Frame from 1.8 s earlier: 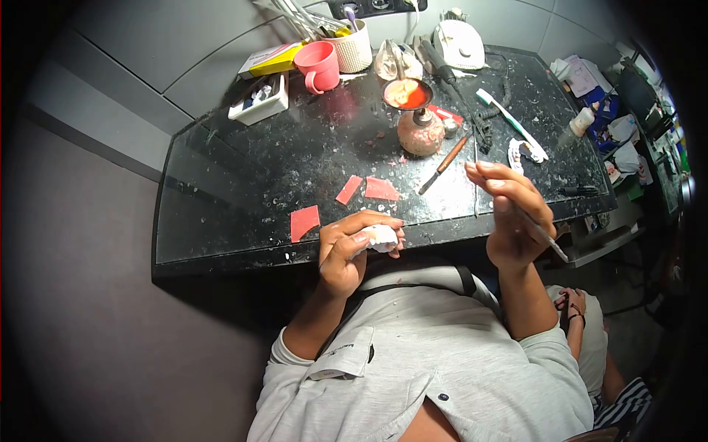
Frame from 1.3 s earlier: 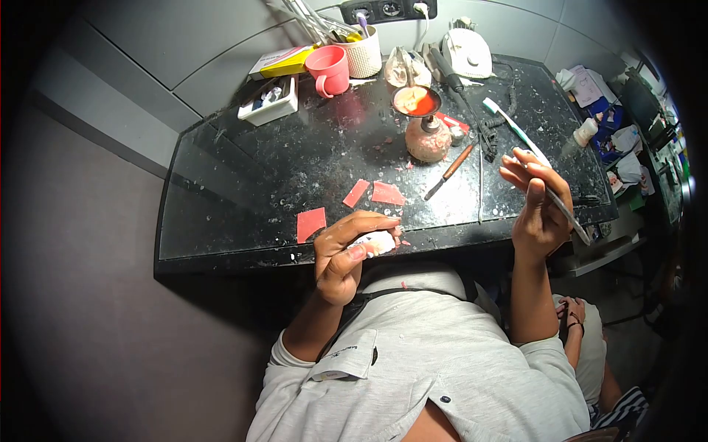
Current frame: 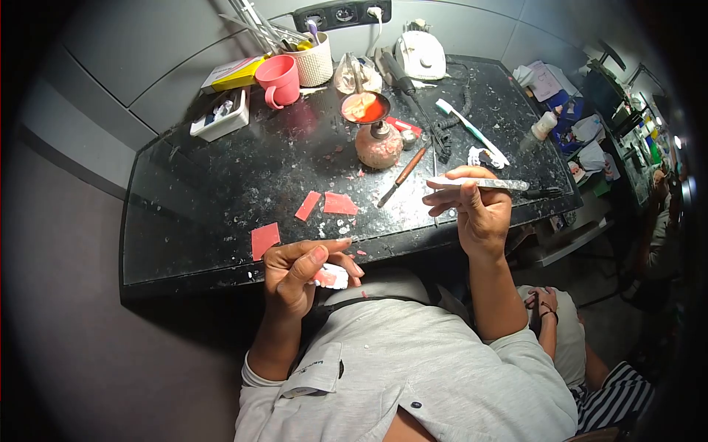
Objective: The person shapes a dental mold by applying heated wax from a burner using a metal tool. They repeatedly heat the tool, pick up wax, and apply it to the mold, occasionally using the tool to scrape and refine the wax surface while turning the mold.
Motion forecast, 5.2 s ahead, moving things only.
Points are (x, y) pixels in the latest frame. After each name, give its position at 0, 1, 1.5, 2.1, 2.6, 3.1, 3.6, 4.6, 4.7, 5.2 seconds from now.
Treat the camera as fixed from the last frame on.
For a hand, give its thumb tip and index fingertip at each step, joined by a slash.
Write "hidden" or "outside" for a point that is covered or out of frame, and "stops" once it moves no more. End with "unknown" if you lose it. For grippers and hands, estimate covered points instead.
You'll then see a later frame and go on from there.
white dental mold with pink wax: (331, 276) (328, 268) (320, 260) (354, 262) (373, 283) (373, 282) (349, 271) (347, 282) stops
flat steel scalpel: (478, 183) (463, 174) (467, 174) (432, 207) (415, 218) (417, 222) (492, 172) (428, 284) stops
left hand: (320, 251)/(348, 244) (312, 242)/(335, 213) (300, 235)/(328, 205) (353, 241)/(367, 238) (375, 254)/(388, 267) (366, 251)/(383, 265) (336, 254)/(356, 246) (378, 323)/(373, 259) (378, 325)/(372, 260) (367, 319)/(371, 255)
right hand: (473, 178)/(450, 169) (454, 166)/(434, 163) (455, 166)/(437, 165) (426, 206)/(410, 212) (397, 228)/(387, 237) (408, 227)/(396, 240) (491, 167)/(474, 159) (383, 290)/(380, 276) (381, 289)/(378, 275) (383, 284)/(382, 272)

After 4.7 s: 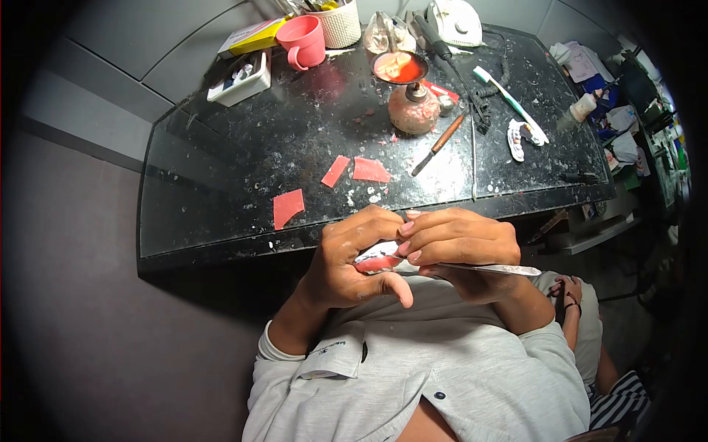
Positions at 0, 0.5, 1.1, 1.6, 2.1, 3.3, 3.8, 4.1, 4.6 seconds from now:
white dental mold with pink wax: (378, 257) (378, 253) (384, 244) (383, 240) (381, 237) (385, 218) (385, 218) (384, 218) (395, 218)
flat steel scalpel: (469, 266) (470, 266) (494, 252) (472, 256) (469, 257) (471, 237) (465, 245) (462, 245) (467, 234)
left hand: (410, 308)/(408, 234) (400, 302)/(407, 228) (367, 257)/(416, 230) (397, 286)/(400, 205) (400, 285)/(398, 204) (394, 248)/(389, 185) (396, 247)/(386, 185) (390, 241)/(388, 185) (422, 240)/(395, 181)
right hand: (416, 268)/(415, 254) (420, 263)/(420, 250) (444, 233)/(443, 226) (419, 248)/(423, 234) (421, 247)/(420, 234) (424, 226)/(423, 215) (417, 232)/(415, 219) (418, 225)/(416, 215) (423, 217)/(413, 200)

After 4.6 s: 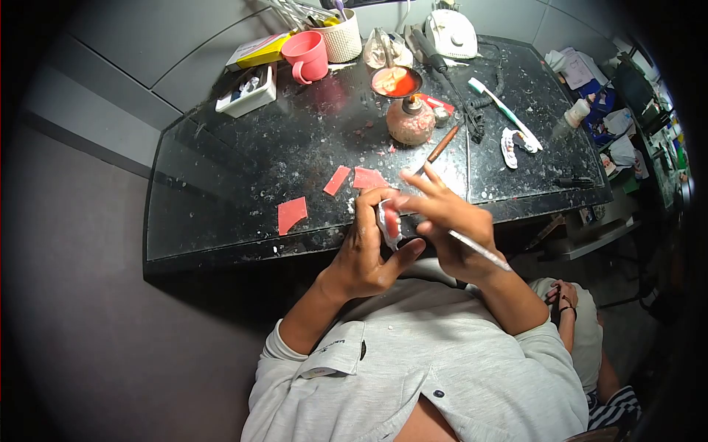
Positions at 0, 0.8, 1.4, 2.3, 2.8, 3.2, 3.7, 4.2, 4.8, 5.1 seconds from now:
white dental mold with pink wax: (391, 223) (382, 221) (375, 217) (313, 193) (324, 218) (349, 241) (348, 248) (344, 256) (346, 248) (343, 241)
flat steel scalpel: (456, 235) (457, 226) (469, 220) (524, 152) (520, 156) (427, 256) (408, 267) (396, 264) (391, 260) (433, 246)
left hand: (416, 244)/(391, 189) (405, 241)/(374, 167) (401, 241)/(366, 166) (271, 174)/(324, 166) (290, 188)/(334, 194) (335, 219)/(363, 201) (336, 225)/(356, 217) (337, 225)/(358, 223) (337, 221)/(359, 221) (339, 215)/(362, 210)
right hand: (415, 221)/(405, 205) (415, 222)/(410, 215) (427, 217)/(419, 209) (509, 143)/(489, 145) (500, 145)/(485, 144) (392, 240)/(389, 225) (377, 238)/(370, 229) (369, 239)/(357, 229) (370, 241)/(352, 222) (405, 203)/(400, 190)

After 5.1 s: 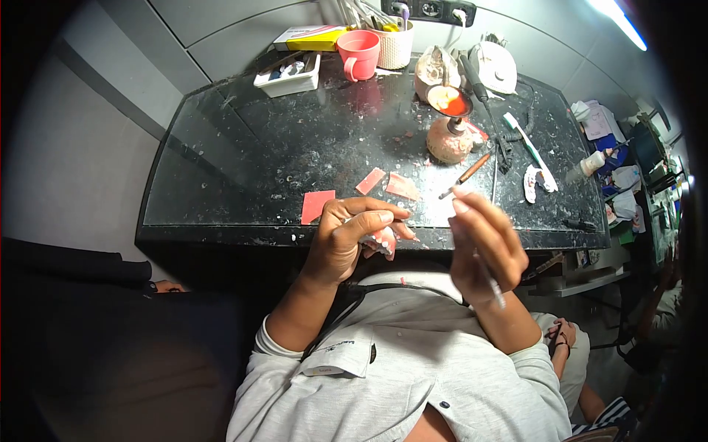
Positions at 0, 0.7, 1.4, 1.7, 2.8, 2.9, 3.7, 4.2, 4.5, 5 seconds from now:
white dental mold with pink wax: (381, 240) (359, 217) (364, 223) (366, 222) (412, 264) (410, 266) (417, 287) (423, 285) (423, 282) (415, 209)
flat steel scalpel: (478, 256) (493, 218) (486, 224) (485, 222) (476, 242) (481, 242) (493, 246) (493, 247) (492, 246) (524, 232)
left hand: (383, 213)/(403, 214) (342, 176)/(383, 194) (348, 182)/(382, 205) (348, 179)/(385, 200) (425, 271)/(455, 237) (426, 275)/(453, 240) (427, 267)/(454, 255) (433, 263)/(460, 249) (431, 259)/(461, 248) (426, 229)/(415, 177)
right hand: (455, 213)/(460, 200) (481, 192)/(478, 184) (473, 206)/(484, 192) (470, 208)/(480, 192) (437, 242)/(446, 225) (444, 230)/(445, 230) (454, 253)/(463, 232) (458, 250)/(462, 235) (456, 249)/(461, 230) (502, 215)/(489, 186)

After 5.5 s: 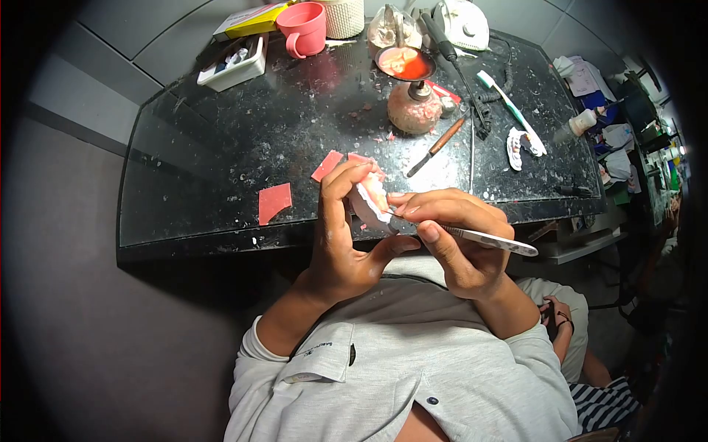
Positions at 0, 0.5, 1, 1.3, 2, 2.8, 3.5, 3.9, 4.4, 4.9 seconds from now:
white dental mold with pink wax: (372, 200) (369, 248) (365, 260) (362, 263) (364, 260) (362, 256) (372, 205) stops
flat steel scalpel: (462, 233) (459, 259) (452, 261) (451, 262) (451, 264) (446, 286) (518, 196) (465, 231) stops
left hand: (415, 236)/(366, 164) (351, 212)/(393, 232) (357, 220)/(382, 250) (358, 222)/(375, 248) (346, 219)/(382, 242) (317, 224)/(377, 246) (388, 235)/(370, 166) (410, 236)/(362, 169) (405, 222)/(355, 174) (408, 220)/(358, 172)
right hand: (416, 225)/(411, 211) (405, 261)/(403, 241) (401, 269)/(400, 250) (401, 271)/(399, 252) (397, 267)/(396, 250) (389, 270)/(388, 257) (502, 187)/(482, 176) (420, 223)/(416, 213) stops

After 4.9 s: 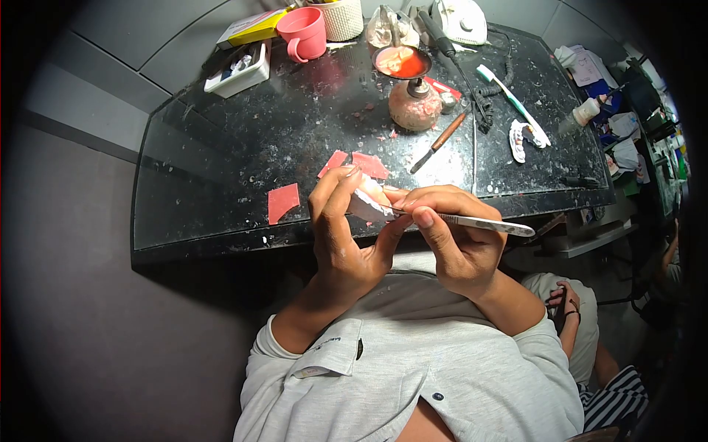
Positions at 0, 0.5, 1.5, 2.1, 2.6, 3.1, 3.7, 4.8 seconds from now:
white dental mold with pink wax: (371, 198) (374, 199) (375, 215) (373, 229) (322, 196) (296, 109) (285, 106) (298, 100)
flat steel scalpel: (460, 220) (460, 223) (514, 188) (450, 251) hidden hidden (478, 160) (478, 160)
wooden-handled wax knife: (442, 139) (442, 139) (442, 139) (442, 139) (442, 139) (469, 94) (502, 36) (490, 62)
left hand: (409, 214)/(357, 170) (409, 223)/(363, 170) (326, 181)/(393, 177) (331, 190)/(380, 216) (312, 159)/(341, 172) (285, 73)/(314, 92) (260, 65)/(305, 97) (265, 66)/(324, 75)
right hand: (418, 213)/(409, 205) (418, 214)/(409, 206) (499, 202)/(480, 189) (398, 230)/(390, 214) (490, 171)/(505, 174) (454, 142)/(449, 129) (504, 42)/(496, 37) (489, 60)/(485, 55)

